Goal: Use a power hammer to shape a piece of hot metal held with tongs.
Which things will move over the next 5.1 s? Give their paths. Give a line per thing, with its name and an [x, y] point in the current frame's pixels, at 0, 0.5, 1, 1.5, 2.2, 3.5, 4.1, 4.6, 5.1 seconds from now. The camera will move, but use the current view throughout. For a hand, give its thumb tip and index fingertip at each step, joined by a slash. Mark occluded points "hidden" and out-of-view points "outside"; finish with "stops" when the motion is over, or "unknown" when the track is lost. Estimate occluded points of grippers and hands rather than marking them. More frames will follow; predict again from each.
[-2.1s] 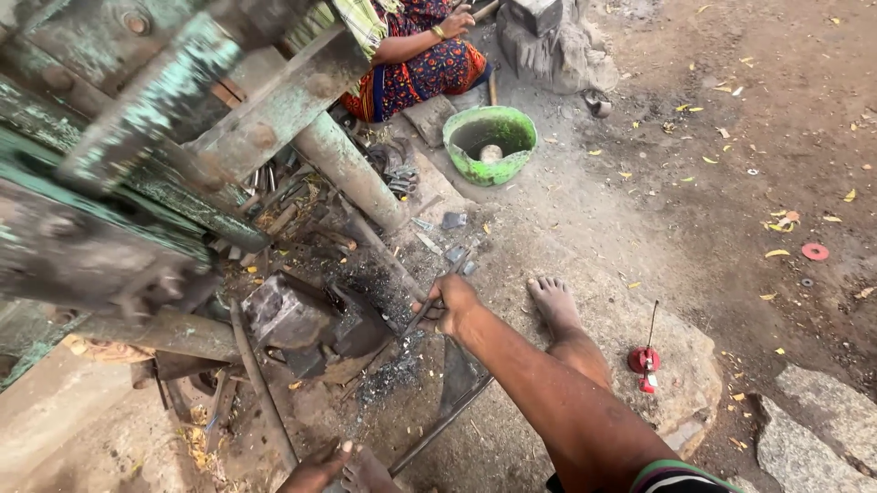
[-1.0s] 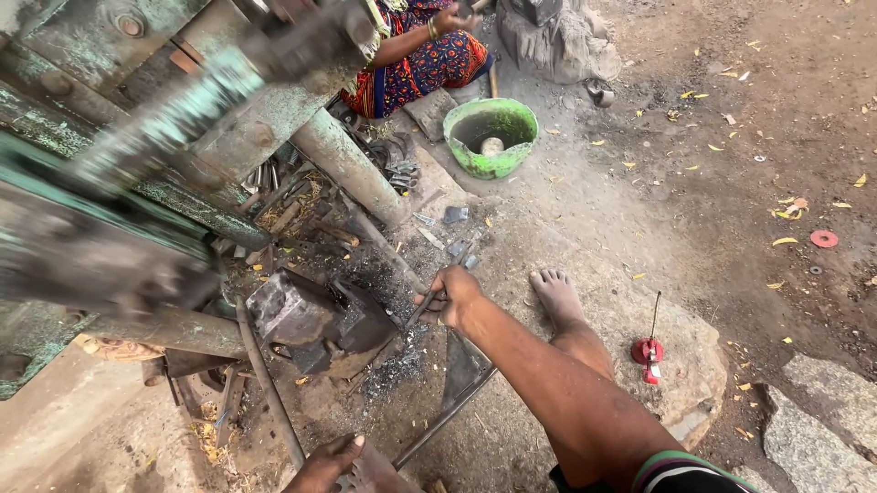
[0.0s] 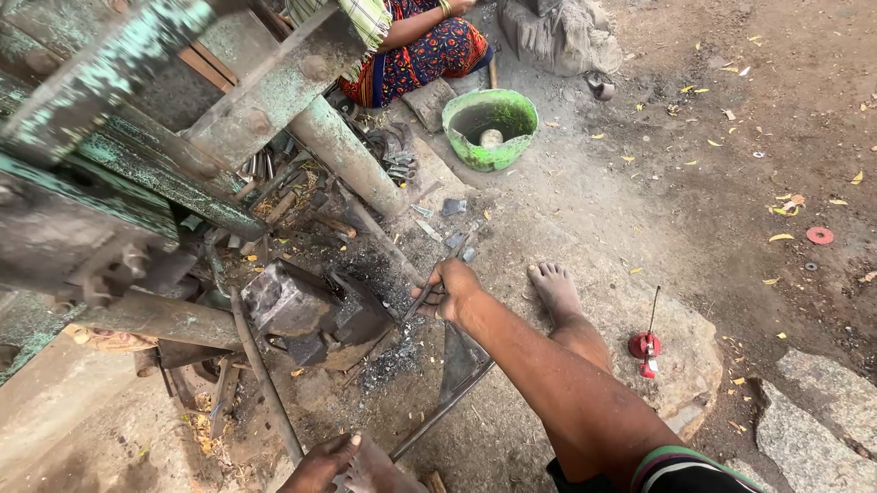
long iron tongs: [434, 281] [434, 277] [434, 290] [461, 261] [447, 252] [452, 267] [438, 275] [418, 299] [410, 319]
left hand: [354, 438]/[354, 434] [360, 436]/[355, 430] [519, 386]/[529, 400] [644, 345]/[661, 352] [613, 351]/[636, 359] [310, 449]/[294, 442] [352, 476]/[352, 469] [349, 475]/[340, 458] outside/[345, 480]
right hand: [433, 279]/[431, 275] [432, 280]/[430, 276] [435, 286]/[434, 284] [458, 273]/[454, 269] [439, 265]/[436, 261] [445, 270]/[449, 268] [435, 280]/[436, 278] [413, 307]/[417, 303] [398, 336]/[396, 332]

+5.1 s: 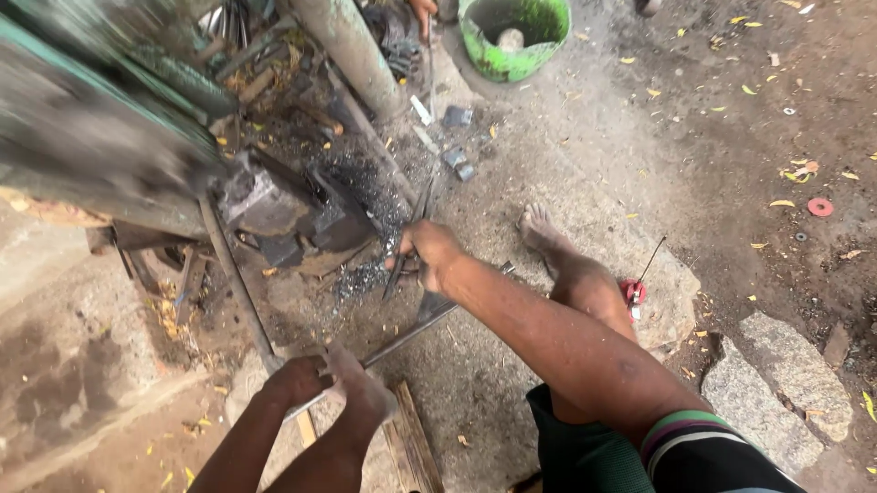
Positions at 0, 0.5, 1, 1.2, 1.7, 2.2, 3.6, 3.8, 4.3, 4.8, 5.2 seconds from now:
left hand: [332, 382]/[325, 368] [337, 385]/[327, 366] [336, 387]/[328, 370] [338, 388]/[330, 370] [337, 388]/[329, 370] [338, 386]/[332, 368] [343, 402]/[344, 385] [334, 395]/[340, 384] [343, 389]/[341, 375] [337, 392]/[342, 379] [336, 399]/[345, 392]

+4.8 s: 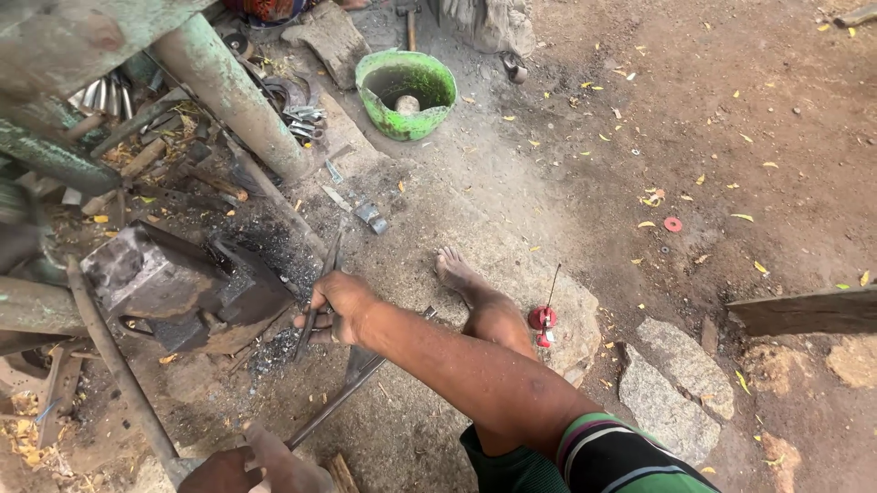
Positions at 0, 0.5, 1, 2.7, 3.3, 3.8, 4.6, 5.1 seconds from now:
long iron tongs: [323, 285] [319, 285] [320, 288] [317, 285] [322, 202] [328, 184] [334, 195] [328, 204]
left hand: [259, 478]/[262, 461] [258, 487]/[267, 476] [263, 477]/[256, 457] outside/[239, 476] [203, 485]/[191, 470] [226, 447]/[215, 433] [196, 477]/[210, 459] [196, 486]/[207, 468]
right hand: [313, 303]/[314, 296] [312, 303]/[311, 296] [311, 302]/[311, 295] [301, 299]/[302, 293] [312, 249]/[316, 205] [325, 244]/[319, 221] [328, 256]/[324, 225] [322, 263]/[320, 233]

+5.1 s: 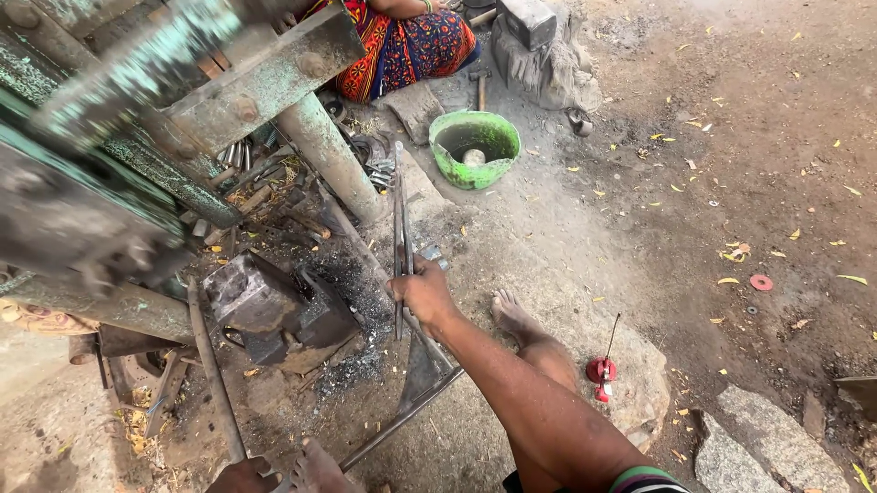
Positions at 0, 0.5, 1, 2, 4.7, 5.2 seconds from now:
long iron tongs: [401, 240] [399, 242] [403, 247] [402, 246] [431, 277] [430, 278]
right hand: [393, 290]/[393, 265] [392, 296]/[391, 269] [392, 296]/[393, 282] [391, 296]/[393, 280] [428, 294]/[432, 294] [428, 296]/[431, 296]

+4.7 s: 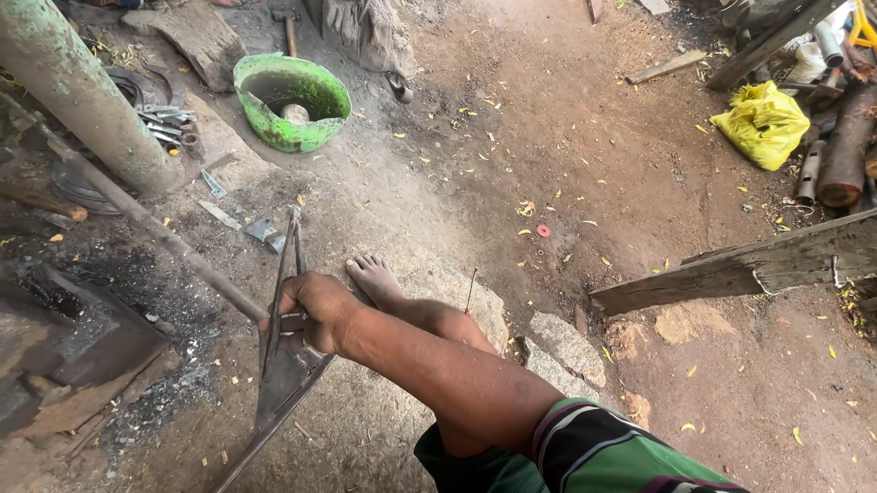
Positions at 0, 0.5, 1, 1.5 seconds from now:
long iron tongs: [285, 281] [283, 282] [265, 310] [258, 303]
right hand: [282, 303]/[291, 302] [282, 305]/[290, 306] [266, 320]/[266, 315] [259, 320]/[263, 315]

